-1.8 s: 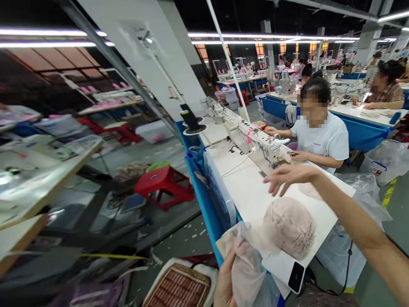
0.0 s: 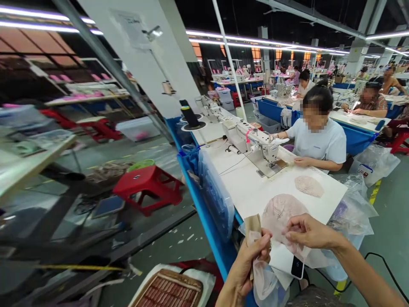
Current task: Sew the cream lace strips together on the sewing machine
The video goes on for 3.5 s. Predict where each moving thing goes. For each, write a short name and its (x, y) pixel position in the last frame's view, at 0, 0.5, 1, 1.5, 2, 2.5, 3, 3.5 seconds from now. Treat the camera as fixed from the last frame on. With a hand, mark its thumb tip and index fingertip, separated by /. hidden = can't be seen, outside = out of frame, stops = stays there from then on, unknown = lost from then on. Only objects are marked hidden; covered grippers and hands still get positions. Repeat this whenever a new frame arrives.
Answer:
sheer pale pink mesh piece: (263, 275) (285, 262) (275, 260) (272, 251) (264, 270) (266, 275) (264, 279) outside
sheer pale pink mesh piece: (304, 247) hidden hidden hidden hidden hidden hidden (271, 232)
folded brown cardboard piece: (252, 228) (270, 228) (257, 232) (266, 238) (250, 232) (249, 233) (248, 235) (215, 278)
left hand: (270, 231)/(269, 234) (293, 237)/(285, 235) (279, 234)/(276, 234) (282, 241)/(276, 235) (268, 233)/(265, 242) (268, 240)/(262, 247) (263, 239)/(262, 244) (228, 270)/(231, 271)
right hand: (281, 235)/(285, 238) (289, 223)/(288, 235) (280, 230)/(278, 227) (274, 229)/(274, 222) (281, 221)/(276, 210) (275, 237)/(262, 230) (273, 248)/(262, 242) (291, 222)/(292, 224)

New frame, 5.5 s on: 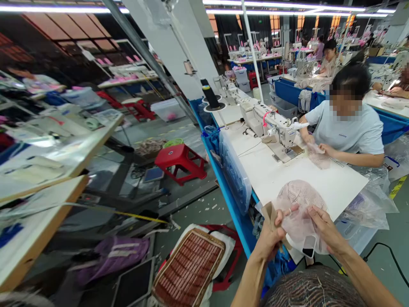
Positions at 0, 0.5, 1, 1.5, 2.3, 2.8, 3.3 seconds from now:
sheer pale pink mesh piece: (302, 227) (298, 222) (292, 223) (299, 216) (293, 237) (277, 248) (289, 232)
folded brown cardboard piece: (270, 214) (264, 213) (262, 218) (255, 217) (258, 223) (261, 223) (254, 227)
left hand: (283, 233)/(280, 226) (286, 216)/(270, 224) (283, 220)/(269, 226) (276, 218)/(264, 223) (279, 229)/(265, 231) (283, 235)/(267, 234) (274, 236)/(260, 235)
right hand: (306, 207)/(302, 217) (315, 200)/(307, 214) (295, 213)/(293, 223) (311, 203)/(303, 195) (310, 232)/(297, 222) (286, 235)/(282, 229) (297, 214)/(295, 216)

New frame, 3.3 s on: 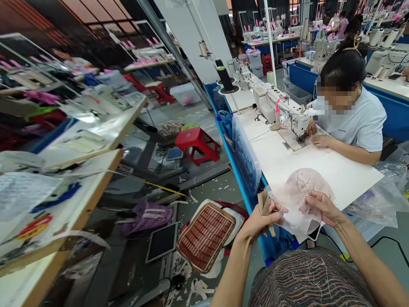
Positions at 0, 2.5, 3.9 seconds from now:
sheer pale pink mesh piece: (297, 213) (296, 191) (284, 227)
folded brown cardboard piece: (264, 205) (265, 182) (256, 215)
left hand: (283, 214)/(269, 213) (283, 179)/(279, 178) (275, 211)/(276, 217)
right hand: (305, 198)/(303, 201) (296, 158)/(293, 158) (289, 215)/(290, 220)

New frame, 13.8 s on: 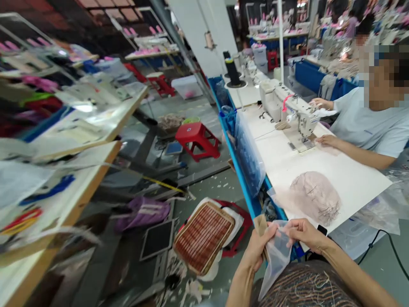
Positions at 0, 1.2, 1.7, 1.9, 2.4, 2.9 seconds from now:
sheer pale pink mesh piece: (276, 254) hidden hidden hidden (317, 222) (330, 227)
folded brown cardboard piece: (261, 226) hidden hidden hidden (298, 202) (312, 204)
cream lace piece: hidden (340, 181) (340, 181) (340, 181) (347, 181) (342, 173)
right hand: (284, 230)/(284, 232) (348, 157)/(345, 160) (350, 171)/(350, 172) (348, 179)/(349, 179) (354, 184)/(352, 181) (344, 159)/(340, 164)

